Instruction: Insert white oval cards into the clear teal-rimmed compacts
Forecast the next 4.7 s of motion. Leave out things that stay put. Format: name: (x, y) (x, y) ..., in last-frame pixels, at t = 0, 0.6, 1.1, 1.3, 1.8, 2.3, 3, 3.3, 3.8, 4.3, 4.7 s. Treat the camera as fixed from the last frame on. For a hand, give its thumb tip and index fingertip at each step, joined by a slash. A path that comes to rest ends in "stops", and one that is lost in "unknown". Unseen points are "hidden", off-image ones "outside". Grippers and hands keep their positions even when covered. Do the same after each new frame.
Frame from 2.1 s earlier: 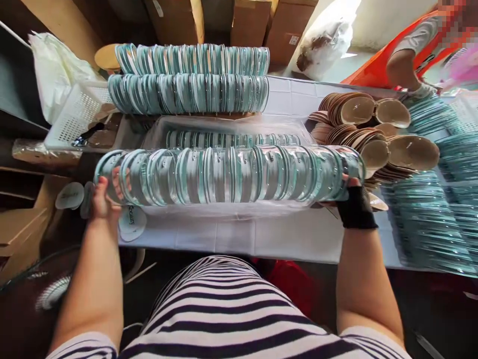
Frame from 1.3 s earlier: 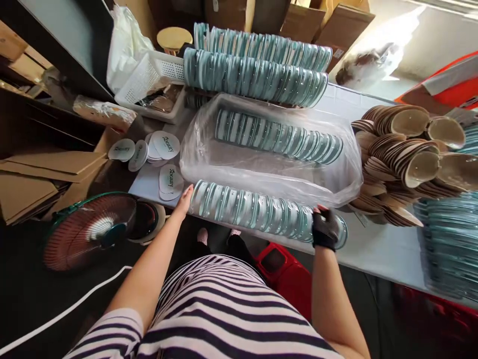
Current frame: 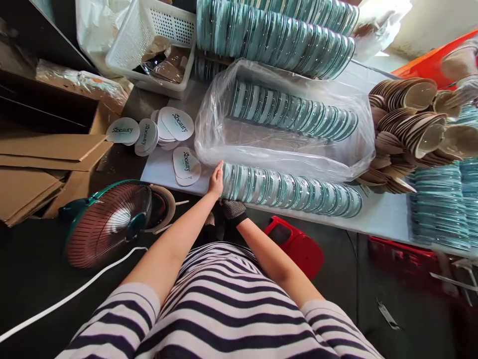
left hand: (220, 167)/(223, 161) (238, 184)/(240, 176) (238, 183)/(239, 175) (242, 185)/(244, 172) (251, 190)/(253, 177) (250, 190)/(252, 177) (264, 196)/(268, 180) (263, 196)/(268, 180) (267, 198)/(273, 180) (277, 201)/(283, 185) (276, 201)/(282, 185)
right hand: (221, 205)/(221, 204) (243, 170)/(242, 168) (237, 206)/(237, 206) (251, 191)/(251, 189) (256, 182)/(254, 179) (253, 207)/(251, 203) (270, 178)/(267, 175) (272, 191)/(269, 190) (282, 200)/(278, 196) (283, 182)/(282, 179) (286, 191)/(283, 189)

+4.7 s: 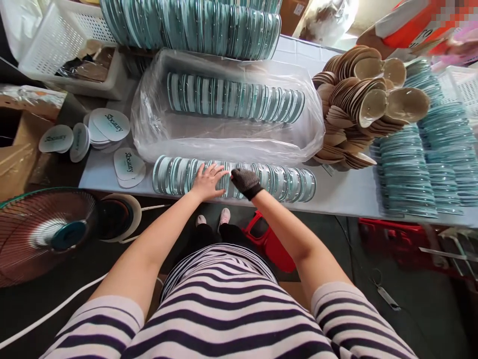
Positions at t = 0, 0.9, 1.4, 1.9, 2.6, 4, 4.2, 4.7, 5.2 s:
left hand: (223, 190)/(228, 172) (242, 184)/(243, 169) (242, 184)/(243, 169) (241, 184)/(243, 168) (241, 184)/(243, 169) (268, 187)/(272, 170) (273, 187)/(276, 171) (272, 188)/(275, 172) (282, 191)/(286, 171)
right hand: (231, 178)/(231, 177) (246, 169)/(247, 165) (252, 178)/(251, 176) (249, 165)/(249, 167) (246, 204)/(245, 204) (278, 174)/(277, 173) (274, 171)/(274, 167) (278, 195)/(276, 196) (292, 179)/(290, 177)

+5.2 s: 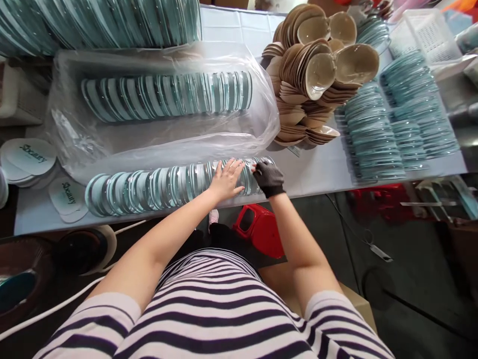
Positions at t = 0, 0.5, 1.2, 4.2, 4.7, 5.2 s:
stack of white oval cards: (69, 197) (69, 197) (69, 197) (68, 195) (42, 214) (50, 197)
left hand: (241, 188)/(242, 166) (245, 188)/(246, 167) (262, 186)/(261, 163) (88, 209)/(79, 200) (61, 219)/(47, 209) (67, 199)/(66, 192)
right hand: (250, 173)/(251, 170) (252, 177)/(252, 176) (268, 167)/(268, 164) (76, 192)/(88, 190) (66, 209)/(64, 204) (63, 194)/(68, 193)

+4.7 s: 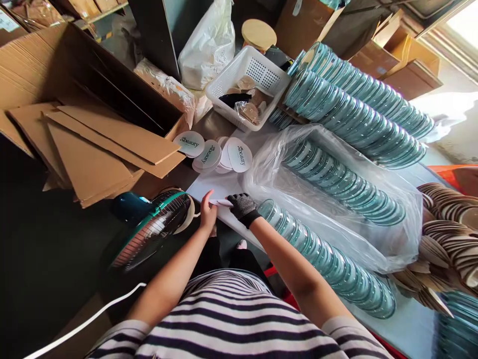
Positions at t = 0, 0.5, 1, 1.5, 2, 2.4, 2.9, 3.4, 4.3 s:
stack of white oval cards: (220, 202) (232, 195) (303, 246) (409, 338) (455, 357) (440, 352) (429, 334) (426, 303) (423, 300)
white oval card: hidden hidden hidden hidden hidden hidden hidden (375, 329) (361, 303)
left hand: (214, 206)/(212, 192) (231, 198)/(227, 187) (292, 235)/(289, 228) (377, 307)/(366, 297) (425, 329)/(403, 317) (433, 346)/(411, 334) (401, 321)/(383, 312) (395, 285)/(395, 280) (392, 285)/(392, 280)
right hand: (232, 209)/(227, 200) (238, 197)/(235, 194) (316, 236)/(308, 221) (401, 335)/(373, 314) (438, 355)/(406, 328) (429, 339)/(405, 313) (410, 334)/(396, 319) (386, 344)/(373, 333) (365, 312)/(357, 306)

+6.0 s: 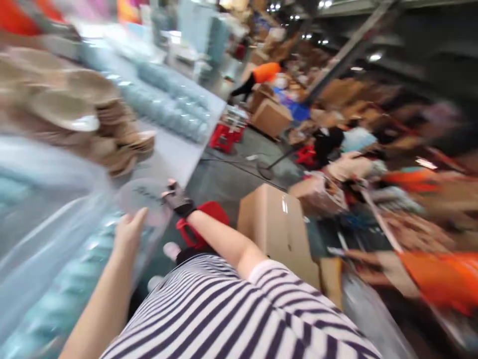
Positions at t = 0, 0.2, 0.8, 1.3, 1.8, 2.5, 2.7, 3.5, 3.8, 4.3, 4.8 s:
stack of white oval cards: (144, 201) (134, 205) (75, 211) (95, 208) (94, 208) (77, 231) (63, 228) (64, 231) (62, 230) (61, 237) (26, 279)
white oval card: hidden hidden (163, 218) (144, 221) hidden hidden hidden hidden hidden hidden hidden
white oval card: hidden hidden hidden hidden hidden hidden (118, 196) (124, 239) hidden hidden hidden
left hand: (150, 213)/(141, 223) (133, 214)/(131, 214) (78, 223)/(74, 217) (92, 218)/(89, 210) (94, 216)/(91, 211) (83, 230)/(86, 229) (68, 235)/(70, 235) (67, 239)/(63, 237) (65, 239)/(62, 237) (65, 244)/(65, 243) (26, 287)/(27, 283)
right hand: (168, 195)/(168, 184) (152, 196)/(149, 189) (174, 214)/(172, 214) (149, 219)/(152, 215) (144, 226)/(141, 228) (106, 223)/(96, 210) (134, 207)/(136, 203) (132, 238)/(136, 237) (130, 244)/(127, 245) (94, 218)/(84, 206) (98, 220)/(100, 217)

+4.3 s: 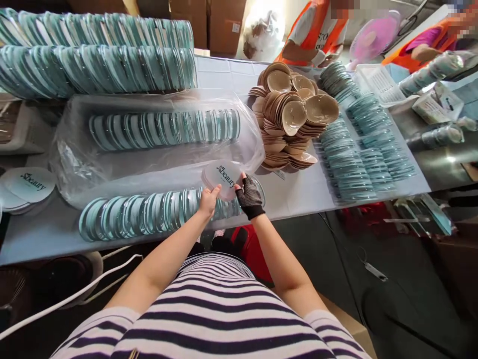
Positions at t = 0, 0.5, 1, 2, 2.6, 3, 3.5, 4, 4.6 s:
stack of white oval cards: (223, 178) (202, 183) (204, 177) (205, 178) (198, 184) (184, 174) stops
white oval card: hidden (232, 181) (220, 228) hidden hidden hidden hidden hidden hidden
white oval card: hidden hidden hidden hidden hidden (224, 204) (202, 215) (201, 209) hidden
left hand: (220, 183)/(220, 183) (200, 187)/(200, 185) (202, 181)/(202, 180) (201, 182)/(203, 181) (196, 189)/(198, 187) (184, 179)/(185, 178) stops
right hand: (240, 185)/(242, 174) (240, 189)/(239, 186) (225, 235)/(226, 232) (213, 215)/(212, 214) (212, 193)/(219, 180) (225, 215)/(230, 212) (204, 220)/(209, 220) (200, 215)/(202, 215) (197, 207)/(197, 210)

